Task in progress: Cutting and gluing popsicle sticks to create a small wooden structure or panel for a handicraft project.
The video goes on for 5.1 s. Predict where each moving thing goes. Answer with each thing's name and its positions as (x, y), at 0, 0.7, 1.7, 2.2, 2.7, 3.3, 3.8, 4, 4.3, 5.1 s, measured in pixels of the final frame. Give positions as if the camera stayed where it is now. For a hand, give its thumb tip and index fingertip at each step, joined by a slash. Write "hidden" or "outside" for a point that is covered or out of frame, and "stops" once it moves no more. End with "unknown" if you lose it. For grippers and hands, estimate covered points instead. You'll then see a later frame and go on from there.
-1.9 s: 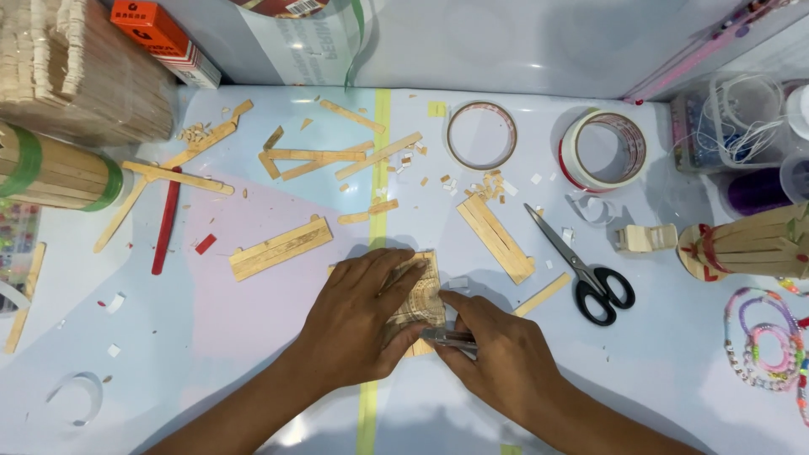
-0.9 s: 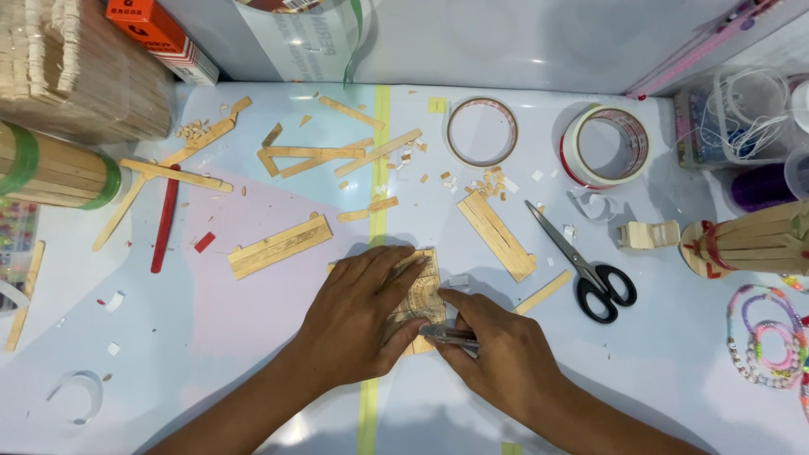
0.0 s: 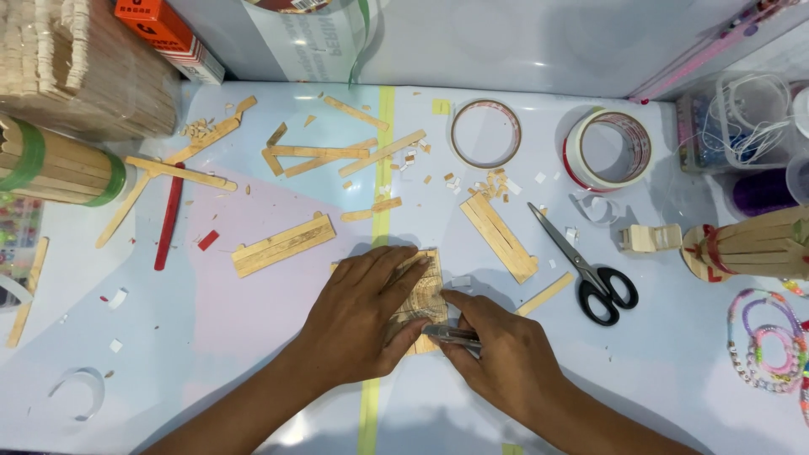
utility knife with yellow slider: (455, 336) (455, 336) (459, 333) (457, 333) (455, 333) (455, 333) (525, 275) (506, 280) (492, 289) (472, 304)
left hand: (428, 321)/(424, 264) (426, 322)/(422, 265) (418, 358)/(407, 301) (385, 383)/(401, 326) (421, 303)/(432, 280) (428, 310)/(433, 279) stops
right hand: (443, 343)/(444, 293) (436, 341)/(435, 294) (435, 339)/(435, 294) (434, 340)/(434, 296) (434, 337)/(434, 294) (435, 338)/(435, 291) (516, 295)/(508, 240) (513, 308)/(496, 261) (494, 312)/(478, 294) (444, 343)/(466, 313)

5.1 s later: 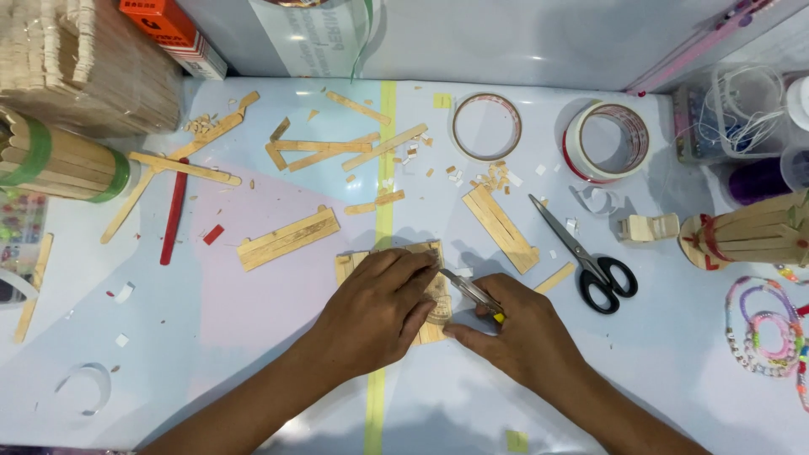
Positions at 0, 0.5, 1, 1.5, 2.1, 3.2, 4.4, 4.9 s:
utility knife with yellow slider: (477, 294) (477, 293) (478, 294) (477, 293) (478, 293) (476, 304) (455, 308) (453, 308)
right hand: (450, 333)/(470, 303) (450, 328)/(472, 303) (450, 327)/(472, 304) (450, 327)/(472, 305) (454, 328)/(472, 302) (479, 328)/(476, 278) (459, 342)/(457, 283) (458, 343)/(456, 285)

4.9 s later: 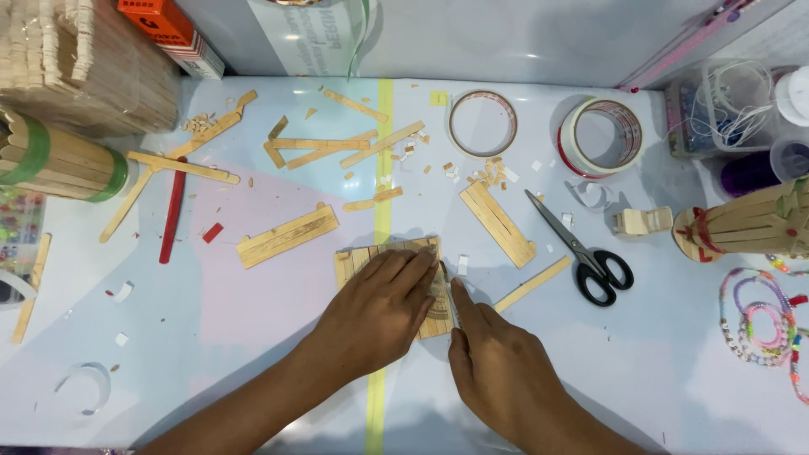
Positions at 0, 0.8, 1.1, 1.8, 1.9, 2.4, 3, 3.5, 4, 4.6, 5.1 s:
utility knife with yellow slider: (453, 303) (443, 303) (441, 304) (438, 306) (438, 306) (439, 305) (440, 311) (454, 331) (451, 334) stops
right hand: (458, 337)/(455, 280) (456, 338)/(454, 283) (455, 340)/(455, 284) (458, 344)/(455, 287) (458, 344)/(454, 287) (457, 347)/(456, 290) (458, 351)/(456, 295) (470, 370)/(466, 309) (466, 375)/(464, 316) (464, 378)/(462, 319) (464, 383)/(464, 323)

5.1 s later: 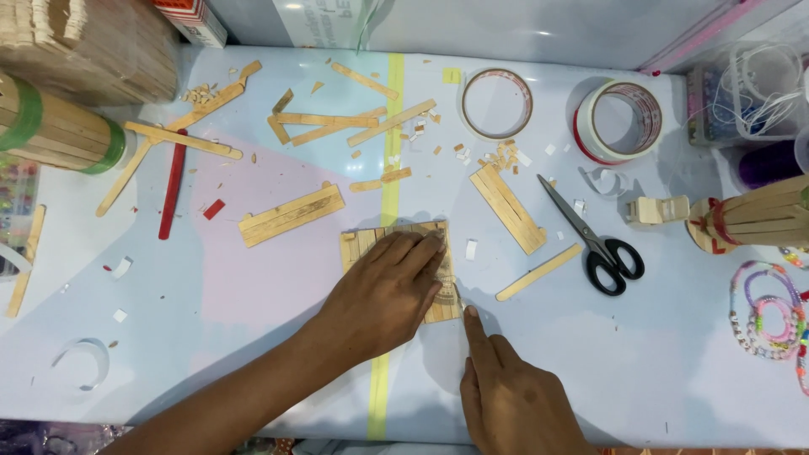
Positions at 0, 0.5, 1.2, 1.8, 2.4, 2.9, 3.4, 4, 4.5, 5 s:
square popsicle stick panel: (398, 276) (398, 276) (400, 279) (402, 280) (402, 284) (401, 281) (401, 277) (399, 288) (392, 272) (407, 253)
clear plastic protractor: (440, 270) (439, 270) (437, 267) (428, 256) (486, 184) (493, 178) stops
utility knife with yellow slider: (466, 325) (494, 322) (536, 208) (547, 210) stops
left hand: (437, 278)/(435, 257) (439, 285)/(440, 251) (459, 309)/(438, 228) (442, 310)/(427, 301) (418, 262)/(411, 215) (404, 262)/(400, 228) (412, 256)/(400, 224) (322, 246)/(332, 242) (331, 286)/(322, 230) (352, 273)/(328, 207)
right hand: (469, 369)/(471, 309) (504, 365)/(498, 299) (527, 231)/(546, 186) (476, 274)/(454, 249) (503, 211)/(493, 198) (508, 230)/(491, 213) (459, 311)/(465, 276) (459, 309)/(465, 277) (460, 291)/(452, 262) (467, 264)/(470, 261)

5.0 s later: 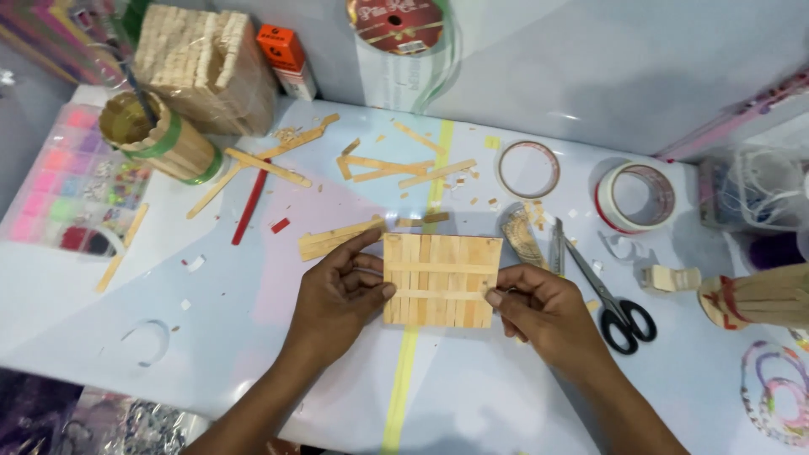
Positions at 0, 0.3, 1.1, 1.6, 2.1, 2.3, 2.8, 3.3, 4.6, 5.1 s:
square popsicle stick panel: (440, 281) (457, 284) (458, 320) (441, 300) (451, 306) (454, 305) (452, 304) (450, 307) (446, 312) (435, 313)
utility knife with yellow slider: (557, 252) (557, 252) (557, 252) (557, 252) (567, 249) (579, 249) (529, 266) (525, 269) (523, 269) (515, 278)
left hand: (392, 289)/(379, 232) (400, 277)/(375, 216) (477, 298)/(468, 305) (455, 273)/(448, 283) (455, 278)/(445, 290) (461, 276)/(433, 286) (469, 275)/(420, 285) (468, 277)/(448, 292) (466, 282)/(448, 295) (449, 288)/(444, 241)
right hand: (491, 297)/(493, 295) (503, 284)/(498, 291) (504, 294)/(495, 282) (583, 262)/(585, 260) (552, 266)/(565, 262) (557, 263)/(572, 251) (522, 286)/(529, 270) (522, 287)/(526, 272) (520, 294)/(522, 273) (508, 302)/(505, 289)

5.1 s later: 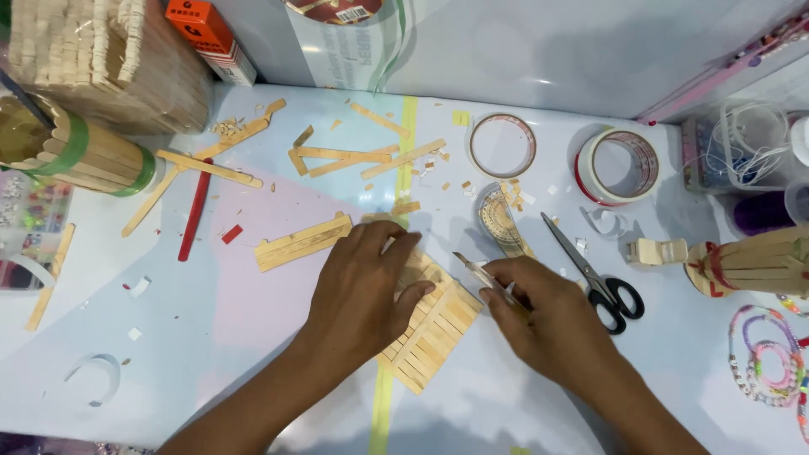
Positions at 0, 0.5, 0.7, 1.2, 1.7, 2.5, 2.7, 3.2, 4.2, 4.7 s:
utility knife with yellow slider: (493, 284) (459, 258) (451, 252) (444, 250) (447, 253) (450, 259) stops
left hand: (426, 287)/(415, 236) (428, 298)/(429, 269) (421, 293)/(427, 267) (430, 299)/(427, 267) (435, 303)/(427, 269) (445, 317)/(434, 273) (443, 318)/(432, 273) (442, 319)/(433, 269) (442, 318)/(432, 272) (446, 323)/(432, 268)
right hand: (490, 297)/(486, 282) (470, 298)/(453, 262) (467, 297)/(451, 260) (467, 296)/(451, 262) (468, 296)/(450, 263) (463, 303)/(453, 266) (461, 302)/(451, 266) (462, 304)/(454, 266) stops

